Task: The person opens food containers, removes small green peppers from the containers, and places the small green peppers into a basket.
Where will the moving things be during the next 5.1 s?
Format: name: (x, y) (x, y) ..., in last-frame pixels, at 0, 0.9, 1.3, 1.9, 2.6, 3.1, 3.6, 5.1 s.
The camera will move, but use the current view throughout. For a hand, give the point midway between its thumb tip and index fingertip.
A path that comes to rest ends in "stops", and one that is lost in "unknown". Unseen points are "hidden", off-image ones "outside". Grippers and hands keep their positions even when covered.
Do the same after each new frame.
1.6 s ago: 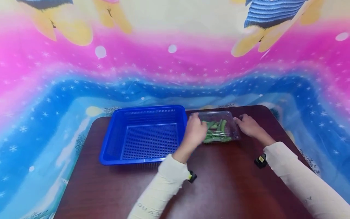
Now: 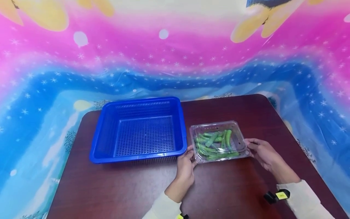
left hand: (196, 149) (195, 155) (196, 155) (196, 156) (196, 156) (195, 154) (196, 153) (244, 163)
right hand: (247, 141) (247, 139) (211, 156) (200, 160) (198, 158) (197, 157) (198, 154) (247, 153)

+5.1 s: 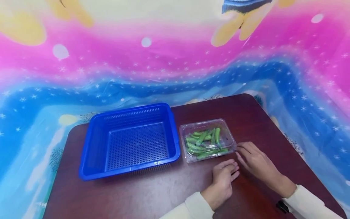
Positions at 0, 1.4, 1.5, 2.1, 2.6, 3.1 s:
left hand: (237, 162) (234, 154) (234, 154) (231, 152) stops
right hand: (239, 151) (234, 153) (234, 153) (231, 152) (231, 151) (234, 147)

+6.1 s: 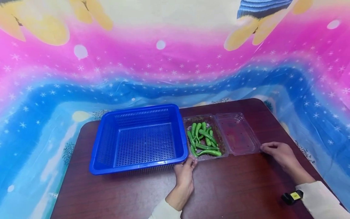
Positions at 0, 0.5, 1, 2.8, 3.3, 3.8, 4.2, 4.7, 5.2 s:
small green pepper: (191, 138) (191, 138) (191, 138) (191, 138) (190, 138) (190, 138) (189, 138) (187, 117) (159, 115)
left hand: (194, 156) (193, 156) (194, 156) (96, 135) (101, 150) stops
right hand: (263, 148) (263, 147) (248, 139) (198, 134) (192, 138) (194, 140) (194, 137) (191, 117) (166, 116)

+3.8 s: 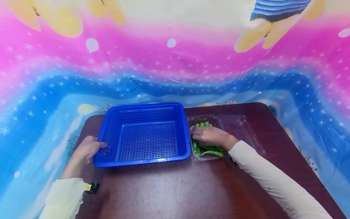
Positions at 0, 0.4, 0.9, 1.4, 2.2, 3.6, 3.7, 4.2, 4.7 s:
small green pepper: (193, 137) (193, 137) (192, 116) (165, 112) (159, 120) (164, 122) stops
right hand: (197, 140) (198, 137) (196, 117) (171, 114) (160, 118) (158, 116) (158, 113) (196, 110) (210, 129)

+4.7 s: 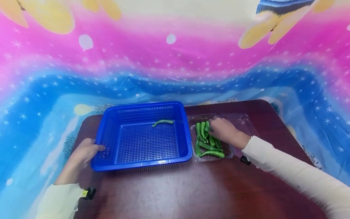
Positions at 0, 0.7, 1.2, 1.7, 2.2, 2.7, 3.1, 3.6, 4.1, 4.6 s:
small green pepper: (210, 133) (208, 131) (208, 123) (186, 114) (158, 121) (155, 125) (156, 126) (156, 127) (156, 127) (165, 126)
right hand: (212, 128) (213, 131) (211, 124) (189, 114) (157, 118) (158, 123) (158, 126) (159, 127) (158, 125) (174, 107)

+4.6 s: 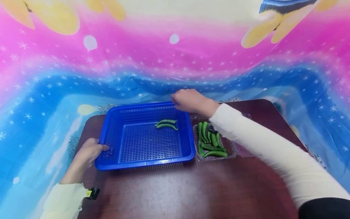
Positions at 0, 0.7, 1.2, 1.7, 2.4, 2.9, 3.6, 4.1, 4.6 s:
small green pepper: (212, 148) hidden hidden hidden (211, 145) (208, 136) (204, 127) (197, 124) (188, 121)
right hand: (177, 107) (209, 144) (208, 146) (210, 147) (209, 140) (209, 134) (207, 127) (199, 124) (191, 123)

